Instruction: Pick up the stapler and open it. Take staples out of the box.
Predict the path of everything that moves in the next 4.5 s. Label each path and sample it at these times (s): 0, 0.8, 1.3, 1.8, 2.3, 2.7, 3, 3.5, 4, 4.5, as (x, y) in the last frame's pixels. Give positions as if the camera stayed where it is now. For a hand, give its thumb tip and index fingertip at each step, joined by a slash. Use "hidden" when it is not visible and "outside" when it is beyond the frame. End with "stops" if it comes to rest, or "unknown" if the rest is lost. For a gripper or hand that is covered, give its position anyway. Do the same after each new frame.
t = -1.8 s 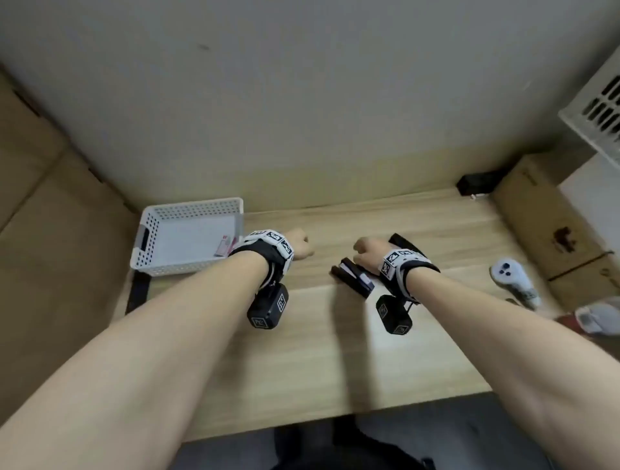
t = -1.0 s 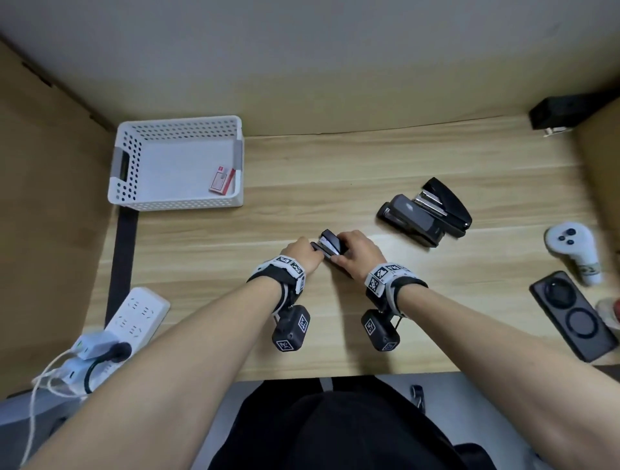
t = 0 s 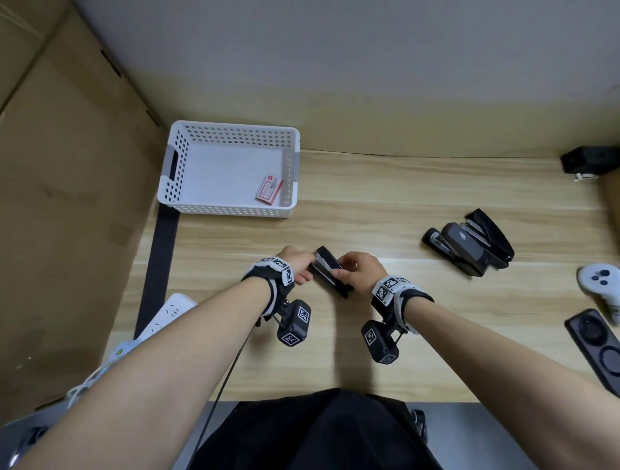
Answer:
black stapler: (330, 270) (333, 244) (352, 236) (374, 217) stops
small red and white staple box: (269, 189) (269, 189) (269, 189) (269, 189) (269, 189) (269, 189) (272, 187) (276, 183) (289, 171) (329, 227)
left hand: (313, 260)/(312, 269) (298, 243)/(298, 250) (311, 248)/(310, 256) (336, 223)/(326, 236) (335, 221)/(325, 235) (325, 200)/(329, 207) (271, 175)/(274, 175) (284, 189)/(267, 178) (294, 177)/(282, 163) (327, 235)/(325, 217)
right hand: (331, 271)/(337, 266) (348, 236)/(353, 228) (384, 236)/(386, 236) (406, 217)/(394, 227) (407, 214)/(393, 227) (379, 207)/(371, 215) (339, 190)/(335, 196) (347, 196)/(342, 194) (361, 200)/(351, 193) (343, 225)/(344, 224)

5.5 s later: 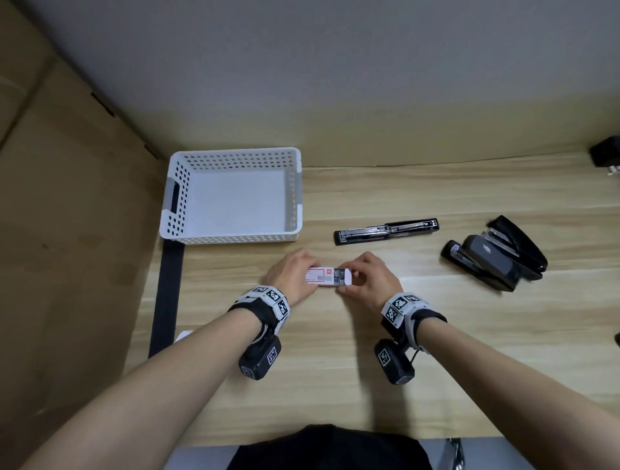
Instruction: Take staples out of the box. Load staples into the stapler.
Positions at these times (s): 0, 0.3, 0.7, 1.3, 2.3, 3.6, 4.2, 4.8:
small red and white staple box: (325, 276) (309, 275) (306, 275) (304, 277) (303, 279) (327, 282) (329, 279) (330, 277)
short strip of staples: hidden hidden hidden hidden hidden (371, 293) (372, 285) (364, 255)
left hand: (317, 279)/(320, 270) (301, 279)/(301, 268) (292, 281)/(293, 267) (292, 282)/(293, 268) (295, 283)/(296, 272) (338, 274)/(335, 274) (335, 275)/(340, 272) (338, 268)/(337, 265)
right hand: (338, 289)/(338, 270) (326, 285)/(326, 264) (329, 284)/(327, 265) (340, 277)/(329, 273) (326, 286)/(327, 284) (373, 296)/(370, 291) (372, 284)/(378, 280) (365, 259)/(367, 255)

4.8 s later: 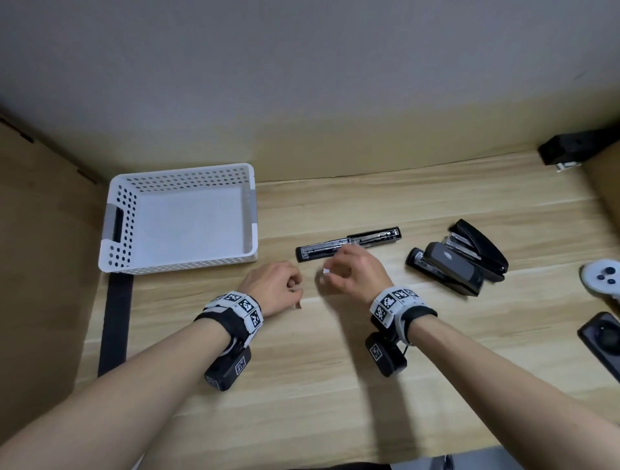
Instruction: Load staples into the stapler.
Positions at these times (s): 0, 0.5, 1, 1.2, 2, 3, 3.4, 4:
short strip of staples: (326, 272) (316, 247) hidden hidden hidden hidden hidden hidden
left hand: (300, 288)/(299, 284) (307, 253)/(308, 248) (301, 258)/(305, 245) (286, 277)/(290, 261) (264, 310)/(274, 298) (301, 278)/(310, 275) stops
right hand: (327, 276)/(330, 272) (320, 251)/(318, 246) (324, 255)/(322, 244) (297, 291)/(299, 286) (297, 304)/(296, 303) (347, 287)/(346, 289) (336, 292)/(350, 285) (336, 295)/(343, 295)

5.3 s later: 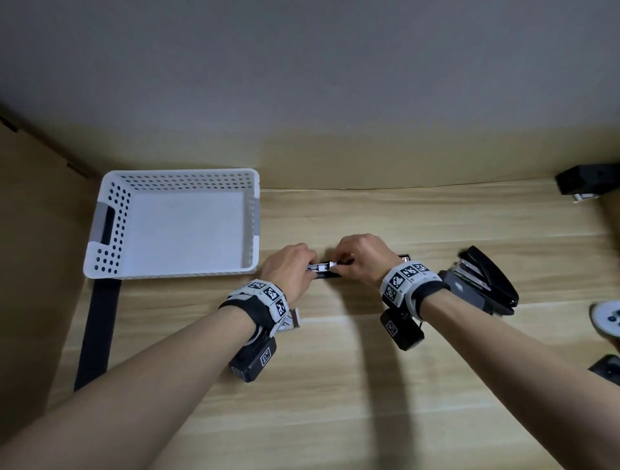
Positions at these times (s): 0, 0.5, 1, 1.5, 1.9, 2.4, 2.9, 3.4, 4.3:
black stapler: (356, 266) (342, 271) (361, 273) (352, 265) stops
small red and white staple box: (290, 320) (290, 320) (290, 320) (290, 320) (290, 320) (267, 322) (275, 317) (289, 318) (291, 318)
left hand: (318, 269)/(317, 265) (318, 268)/(320, 262) (316, 268)/(318, 263) (314, 277)/(314, 271) (280, 301)/(286, 284) (248, 343)/(255, 323) (251, 339)/(257, 319) (290, 296)/(290, 296) (310, 287)/(305, 275)
right hand: (332, 268)/(335, 265) (333, 272)/(337, 267) (344, 288)/(332, 274) (330, 289)/(310, 274) (308, 309)/(300, 307) (277, 332)/(273, 325) (296, 313)/(297, 315) (344, 309)/(344, 310) (340, 298)/(338, 299)

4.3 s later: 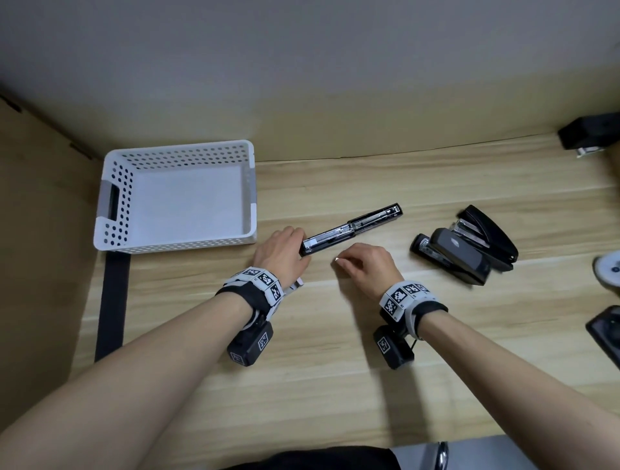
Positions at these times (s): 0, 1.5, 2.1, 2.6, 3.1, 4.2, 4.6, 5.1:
small red and white staple box: (294, 286) (294, 286) (294, 286) (294, 286) (280, 288) (298, 278) (295, 274) (292, 286)
short strip of staples: (336, 260) (317, 238) (326, 235) hidden hidden hidden hidden hidden
short strip of staples: hidden hidden hidden hidden hidden (333, 277) (338, 275) (341, 240)
left hand: (309, 252)/(304, 242) (310, 244)/(305, 239) (309, 244)/(305, 239) (310, 244)/(306, 237) (270, 283)/(267, 265) (298, 276)/(296, 260) (298, 275)/(302, 260) (318, 245)/(317, 228)
right hand: (338, 261)/(337, 263) (324, 237)/(321, 234) (332, 238)/(332, 233) (334, 244)/(327, 239) (286, 285)/(289, 283) (339, 282)/(334, 277) (339, 280)/(337, 271) (342, 245)/(344, 241)

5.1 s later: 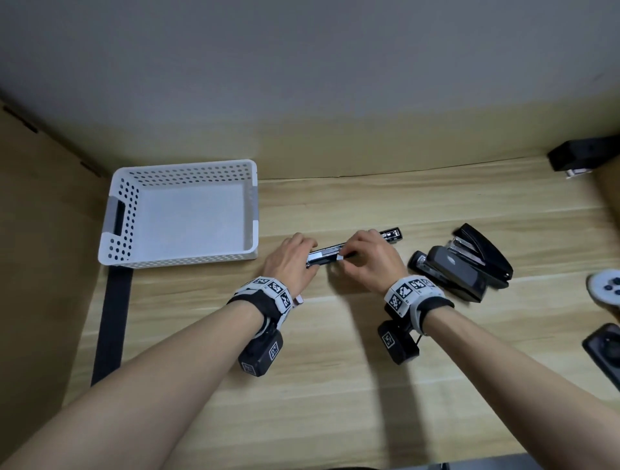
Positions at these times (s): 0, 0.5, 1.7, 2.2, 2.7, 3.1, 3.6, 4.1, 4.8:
black stapler: (353, 247) (342, 265) (352, 261) (351, 257) (349, 253) (344, 257) stops
small red and white staple box: (296, 300) (296, 300) (296, 300) (296, 300) (296, 300) (296, 300) (273, 309) (274, 310) (281, 311)
short strip of staples: (340, 257) (327, 258) (329, 258) hidden hidden hidden hidden hidden hidden
left hand: (317, 262)/(316, 245) (312, 257)/(316, 252) (310, 259)/(316, 253) (312, 262)/(313, 258) (312, 263)/(311, 256) (265, 267)/(282, 258) (255, 319)/(264, 305) (258, 323)/(263, 309) (248, 330)/(258, 314)
right hand: (340, 262)/(343, 258) (329, 262)/(327, 259) (333, 260)/(329, 252) (335, 275)/(318, 261) (343, 272)/(330, 259) (301, 296)/(300, 289) (282, 309)/(285, 303) (287, 311)/(287, 306) (311, 296)/(314, 295)

